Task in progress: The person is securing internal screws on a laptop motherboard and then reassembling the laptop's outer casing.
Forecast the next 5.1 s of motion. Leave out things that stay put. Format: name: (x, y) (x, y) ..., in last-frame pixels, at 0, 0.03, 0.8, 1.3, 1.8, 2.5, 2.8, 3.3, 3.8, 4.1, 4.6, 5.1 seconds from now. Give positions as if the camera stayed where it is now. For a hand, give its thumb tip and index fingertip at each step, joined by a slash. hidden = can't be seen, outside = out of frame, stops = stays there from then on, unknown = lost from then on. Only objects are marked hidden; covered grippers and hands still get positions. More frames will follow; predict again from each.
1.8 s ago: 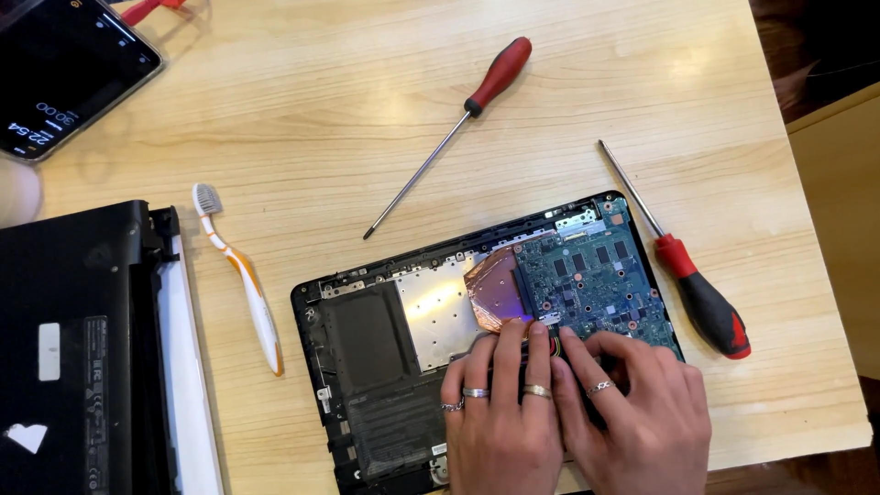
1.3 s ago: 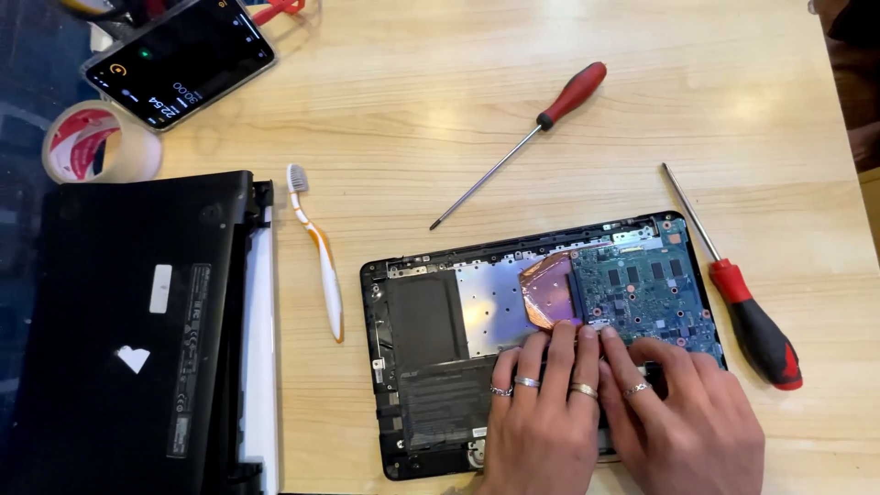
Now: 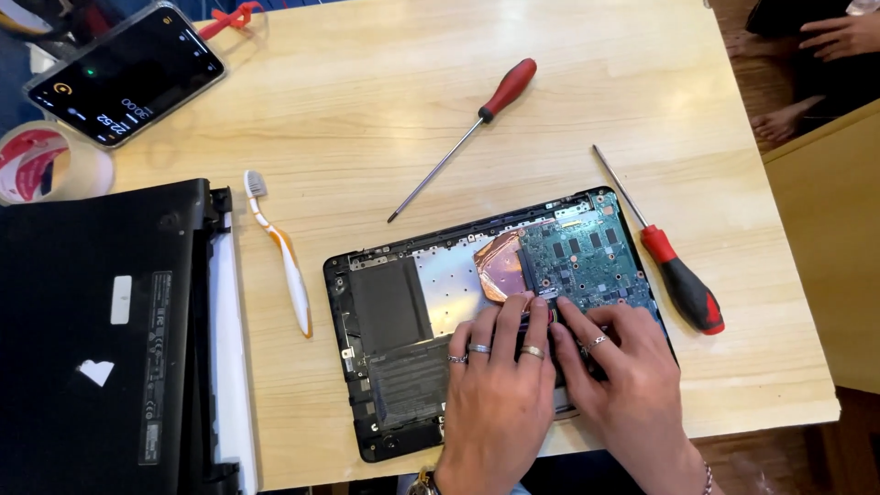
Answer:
left hand: (549, 346)/(542, 302) (547, 346)/(543, 301) (531, 344)/(550, 310) (559, 319)/(547, 316) (550, 313)/(552, 314) (552, 309)/(556, 318) (557, 309)/(557, 313) (558, 310)/(559, 313) (551, 325)/(554, 323) (558, 342)/(562, 337) (473, 435)/(344, 380) (458, 412)/(336, 354)
right hand: (558, 327)/(559, 300) (557, 324)/(558, 298) (554, 331)/(554, 314) (575, 322)/(568, 305) (568, 330)/(564, 298) (585, 316)/(560, 283) (583, 316)/(559, 293) (571, 317)/(555, 291) (573, 308)/(562, 300) (562, 303)/(552, 282) (554, 293)/(557, 287) (554, 284)/(555, 276)

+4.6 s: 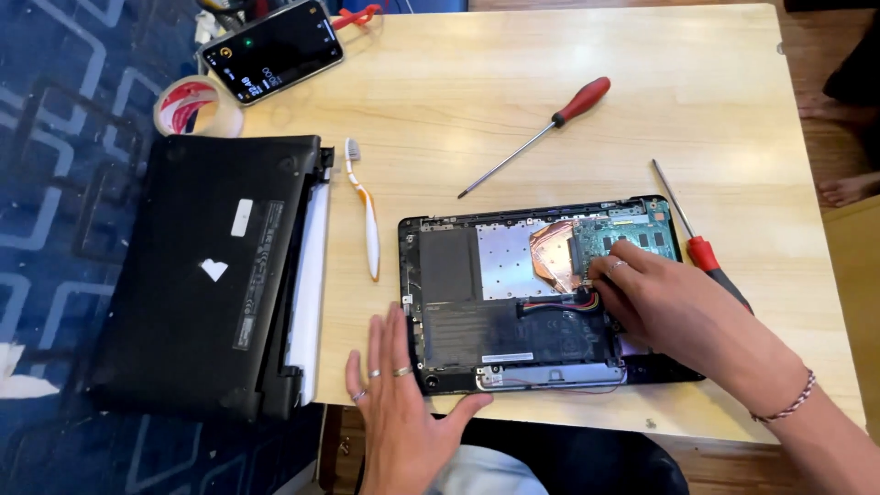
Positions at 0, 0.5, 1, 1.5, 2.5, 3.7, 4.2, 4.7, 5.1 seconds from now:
black laptop bottom cover with white stickers: (209, 268) (209, 268) (209, 268) (209, 268) (209, 268) (190, 271) (74, 283) outside (256, 259)
left hand: (491, 395)/(396, 314) (485, 368)/(398, 289) (446, 392)/(395, 332) (450, 356)/(446, 314) (452, 360)/(436, 313) (231, 344)/(203, 288) outside outside (97, 478)/(82, 423)
right hand: (596, 289)/(600, 285) (598, 280)/(600, 275) (619, 310)/(597, 274) (513, 362)/(515, 322) (491, 357)/(487, 310) (541, 351)/(533, 346) outside outside (346, 390)/(360, 326)

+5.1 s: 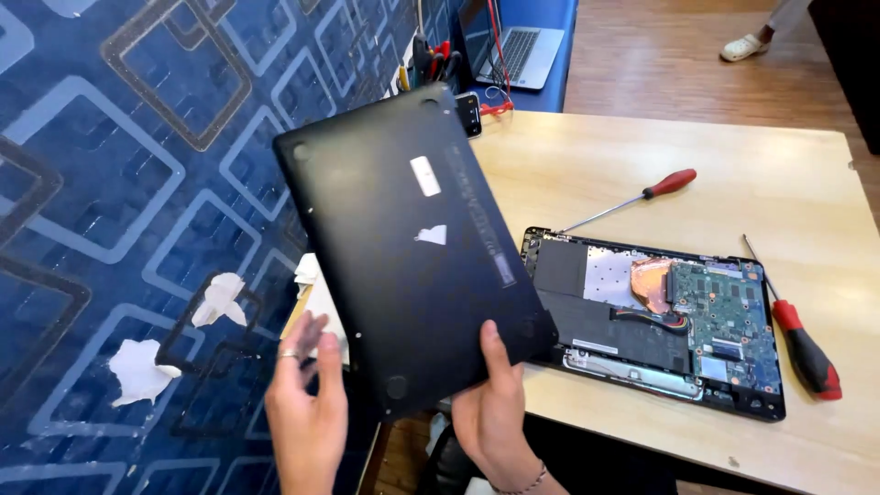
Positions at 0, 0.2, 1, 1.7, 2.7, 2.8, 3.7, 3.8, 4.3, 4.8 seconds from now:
black laptop bottom cover with white stickers: (413, 247) (449, 224) (784, 345) (633, 318) (638, 302) (638, 304) (642, 306) (644, 304) (632, 309) (633, 319)
screwdriver with black and red handle: (785, 315) (785, 315) (785, 315) (785, 315) (785, 315) (785, 315) (691, 220) (673, 216) (686, 227) (686, 227)
left hand: (329, 341)/(311, 315) (357, 324)/(366, 295) (469, 338)/(475, 317) (566, 283)/(539, 248) (570, 285)/(556, 261) (567, 286)/(554, 263) (557, 286)/(550, 267) (557, 285)/(549, 267) (564, 252)/(529, 226) (536, 234)/(528, 245)
right hand: (488, 329)/(490, 299) (531, 324)/(528, 287) outside (748, 300)/(766, 288) (745, 284)/(761, 261) (747, 284)/(763, 260) (684, 225)/(672, 220) (665, 222)/(651, 219) (736, 264)/(754, 262) (760, 253)/(747, 268)

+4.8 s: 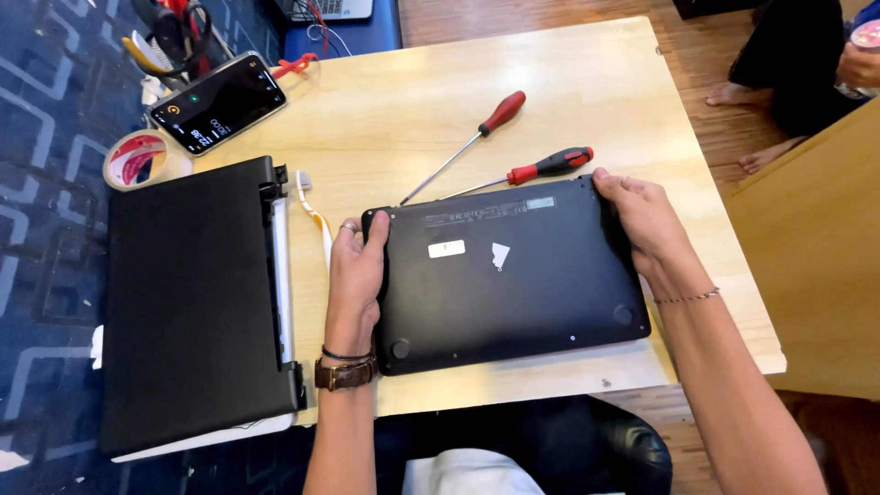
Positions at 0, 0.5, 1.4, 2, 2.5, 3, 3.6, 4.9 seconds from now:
black laptop bottom cover with white stickers: (503, 272) (503, 272) (500, 259) (505, 269) (523, 273) (545, 346) (523, 371) (653, 375)
small black laptop with green motherboard: (503, 275) (504, 276) (501, 263) (503, 274) (522, 269) (549, 332) (527, 358) (648, 378)
left hand: (375, 217)/(373, 229) (371, 209)/(378, 225) (360, 214)/(374, 231) (369, 265)/(355, 246) (344, 275)/(365, 305) (304, 341)/(372, 346) (264, 344)/(377, 343) (574, 400)/(494, 297)
right hand: (598, 172)/(592, 188) (600, 174)/(590, 185) (652, 237)/(628, 278) (662, 245)/(656, 309) (707, 219)/(665, 274) (878, 232)/(726, 272) (556, 317)/(573, 334) unknown

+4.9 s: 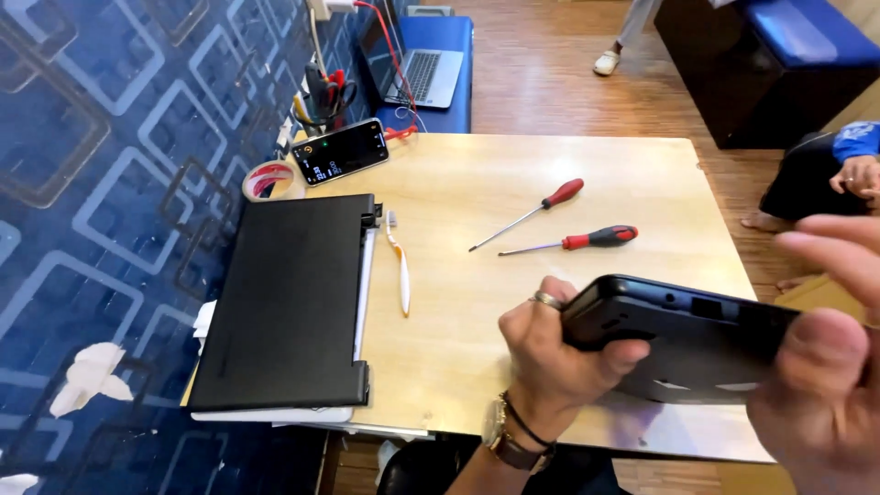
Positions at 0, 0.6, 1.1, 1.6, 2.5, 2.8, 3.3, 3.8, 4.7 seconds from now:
black laptop bottom cover with white stickers: (694, 360) (646, 249) (717, 263) (709, 273) (652, 358) (631, 354) (623, 345) (583, 167) (548, 140)
small black laptop with green motherboard: (694, 337) (643, 238) (713, 251) (712, 261) (656, 347) (635, 340) (624, 329) (584, 164) (548, 144)
left hand: (639, 359)/(569, 307) (565, 241)/(521, 248) (524, 240)/(502, 262) (504, 245)/(498, 275) (544, 289)/(522, 334) (454, 299)/(464, 314) (478, 324)/(478, 297) (475, 142)/(450, 163) (487, 129)/(466, 137)

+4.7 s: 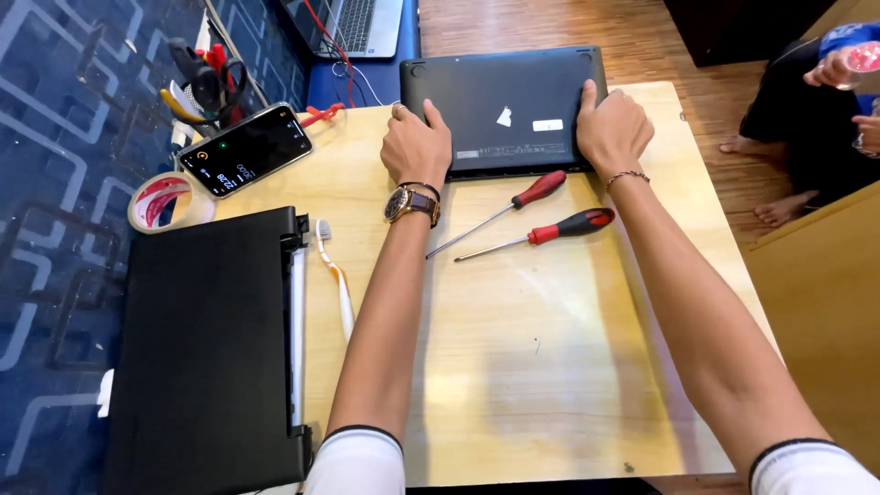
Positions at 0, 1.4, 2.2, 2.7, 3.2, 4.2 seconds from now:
black laptop bottom cover with white stickers: (505, 110) (515, 138) stops
small black laptop with green motherboard: (505, 115) (516, 145) stops
large black laptop with exposed hinges: (206, 357) (206, 357) (214, 381) (506, 398) (466, 357) (565, 395)
left hand: (426, 104)/(404, 115) (155, 283)/(127, 289) (110, 408)/(93, 430) outside/(492, 467) outside/(525, 488) (546, 459)/(617, 442)
right hand: (588, 82)/(604, 108) (455, 239)/(441, 236) (274, 397)/(303, 372) (510, 312)/(520, 315) (551, 276)/(550, 293) (702, 321)/(671, 294)

